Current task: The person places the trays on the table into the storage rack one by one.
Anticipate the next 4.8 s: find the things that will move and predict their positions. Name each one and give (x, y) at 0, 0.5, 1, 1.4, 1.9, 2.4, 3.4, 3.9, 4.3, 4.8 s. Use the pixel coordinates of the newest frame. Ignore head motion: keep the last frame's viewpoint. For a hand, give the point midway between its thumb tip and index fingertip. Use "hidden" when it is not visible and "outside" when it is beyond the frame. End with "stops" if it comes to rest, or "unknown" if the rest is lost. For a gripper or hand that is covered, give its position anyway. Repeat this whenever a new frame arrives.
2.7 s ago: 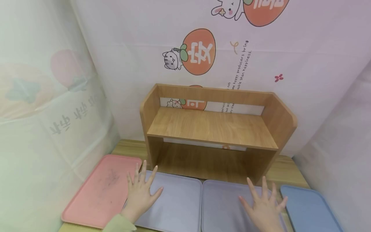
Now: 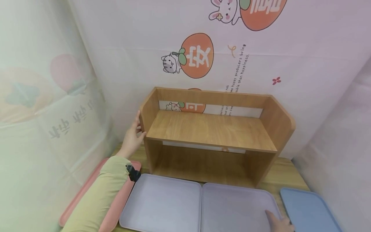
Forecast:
lavender plastic tray: (240, 212) (242, 212) (244, 212) (247, 213) (251, 213) (250, 206) (223, 180) (218, 158) (214, 154) (209, 143)

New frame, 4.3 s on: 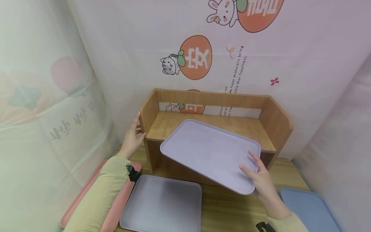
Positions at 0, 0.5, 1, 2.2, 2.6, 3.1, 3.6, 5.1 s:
lavender plastic tray: (212, 153) (207, 143) (201, 140) (195, 140) (192, 142) (189, 145) (181, 145) (176, 134)
right hand: (248, 158) (238, 150) (228, 149) (242, 150) (237, 150) (232, 159) (218, 163) (206, 154)

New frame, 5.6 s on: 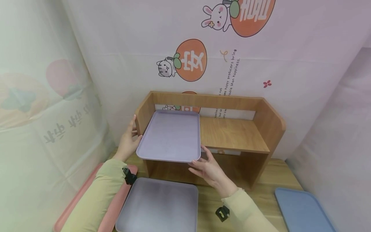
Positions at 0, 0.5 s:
right hand: (201, 154) (208, 158)

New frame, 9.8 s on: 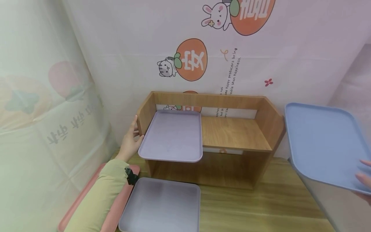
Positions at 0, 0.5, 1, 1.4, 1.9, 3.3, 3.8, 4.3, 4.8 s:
blue plastic tray: hidden (281, 142) (250, 157) (245, 161) (243, 157) (237, 138) (235, 135) (234, 133) (234, 132)

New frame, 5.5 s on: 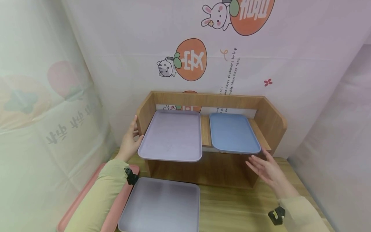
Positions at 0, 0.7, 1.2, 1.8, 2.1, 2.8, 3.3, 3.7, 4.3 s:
right hand: (261, 152) (255, 169) (244, 183) (226, 201) (219, 206) (211, 206) (202, 207) stops

